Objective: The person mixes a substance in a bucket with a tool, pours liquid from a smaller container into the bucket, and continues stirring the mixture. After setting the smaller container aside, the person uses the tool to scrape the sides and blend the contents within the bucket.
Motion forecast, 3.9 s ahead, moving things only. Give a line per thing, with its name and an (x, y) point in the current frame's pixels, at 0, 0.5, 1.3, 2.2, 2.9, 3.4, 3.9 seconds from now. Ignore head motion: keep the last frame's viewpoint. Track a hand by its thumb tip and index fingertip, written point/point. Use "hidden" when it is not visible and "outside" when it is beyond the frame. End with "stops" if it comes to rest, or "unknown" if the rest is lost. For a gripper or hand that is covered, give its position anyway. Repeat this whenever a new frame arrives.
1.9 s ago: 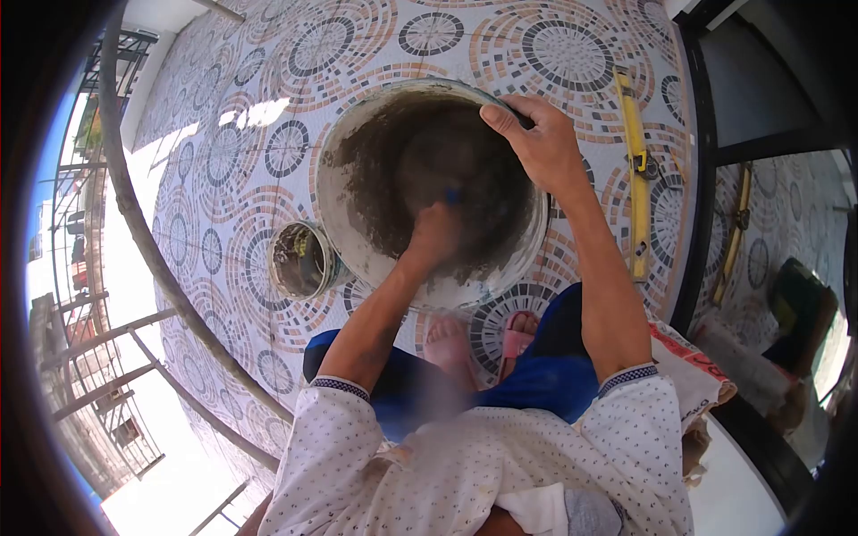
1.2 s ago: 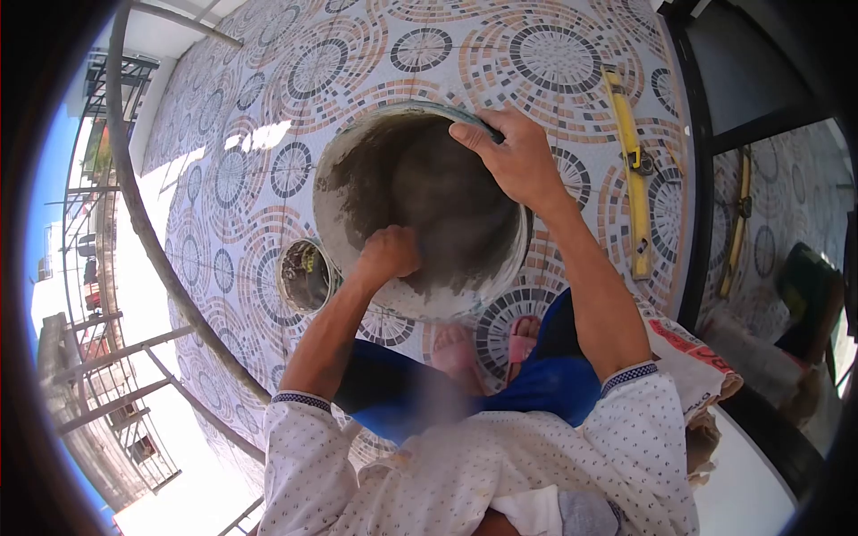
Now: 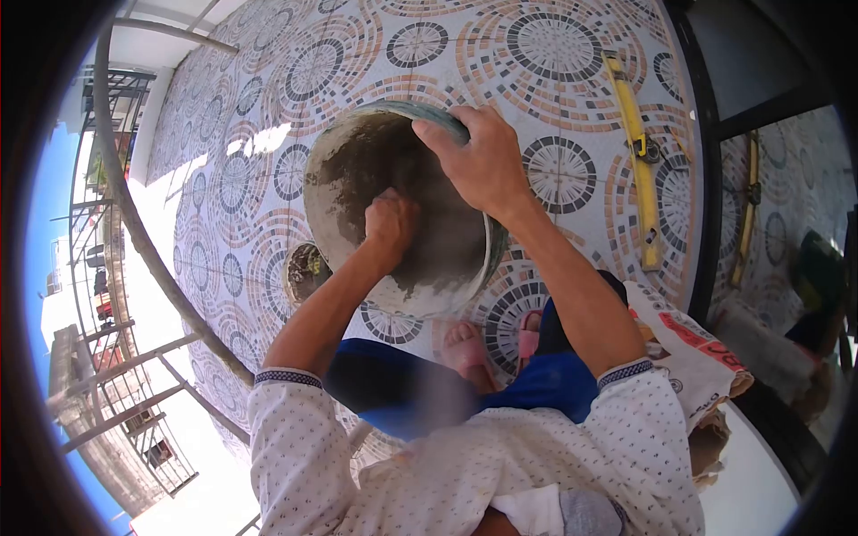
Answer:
large green mortar bucket: (406, 209) (399, 220) (398, 226) (412, 211) (417, 219) (411, 214) (418, 206)
left hand: (401, 216)/(398, 210) (442, 262)/(452, 248) (439, 218)/(441, 221) (446, 246)/(446, 239) (422, 257)/(420, 254) (373, 204)/(373, 190) (391, 222)/(389, 197)
right hand: (422, 129)/(451, 120) (413, 151)/(444, 130) (411, 154)/(434, 141) (412, 146)/(438, 121) (399, 154)/(427, 134) (386, 151)/(417, 128) (402, 130)/(436, 122)

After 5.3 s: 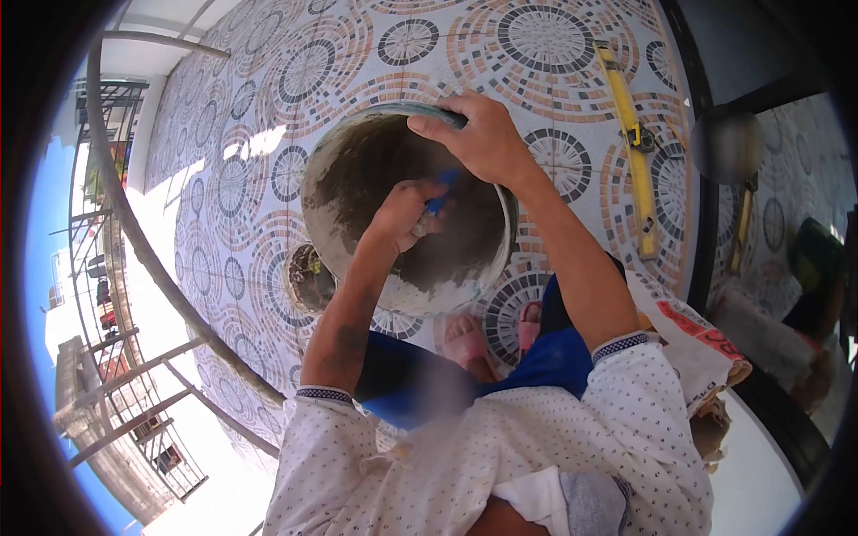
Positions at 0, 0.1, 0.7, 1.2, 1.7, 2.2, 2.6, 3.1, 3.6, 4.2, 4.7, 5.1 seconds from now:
large green mortar bucket: (409, 210) (407, 211) (398, 223) (401, 221) (402, 218) (396, 225) (408, 206) (438, 155) (442, 148) stops
blue-handled trowel: (440, 196) (447, 209) (387, 235) hidden hidden hidden (411, 235) (410, 155) (407, 129) (410, 120) stops
left hand: (441, 188)/(449, 193) (447, 198)/(453, 206) (403, 225)/(399, 229) (391, 197)/(391, 186) (383, 212)/(377, 198) (426, 262)/(429, 245) (422, 225)/(429, 227) (406, 138)/(400, 132) (382, 100)/(376, 93) (375, 291)/(356, 286) stops
right hand: (408, 130)/(437, 112) (409, 132)/(437, 113) (367, 172)/(400, 136) (377, 160)/(411, 133) (385, 148)/(419, 129) (369, 166)/(406, 141) (413, 119)/(441, 115) (481, 67)/(500, 87) (492, 62)/(507, 84) (493, 60)/(507, 77) (495, 64)/(517, 75) (494, 63)/(516, 73)

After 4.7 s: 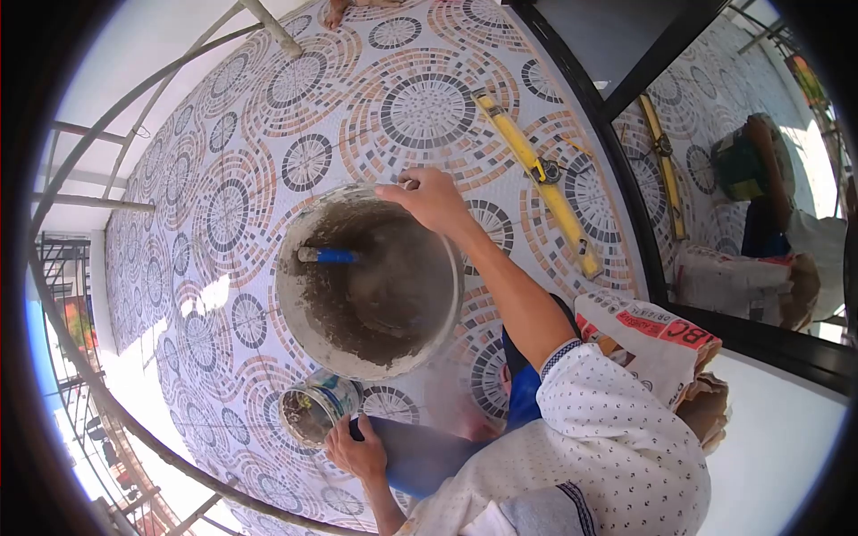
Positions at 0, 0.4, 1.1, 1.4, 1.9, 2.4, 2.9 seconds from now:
left hand: (362, 418)/(348, 418) (362, 417)/(349, 418) (427, 512)/(399, 489) outside outside unknown
right hand: (382, 194)/(407, 187) (381, 193)/(405, 185) (498, 359)/(509, 348) outside/(554, 533) outside/(608, 525) (742, 185)/(749, 222) (731, 95)/(725, 140)

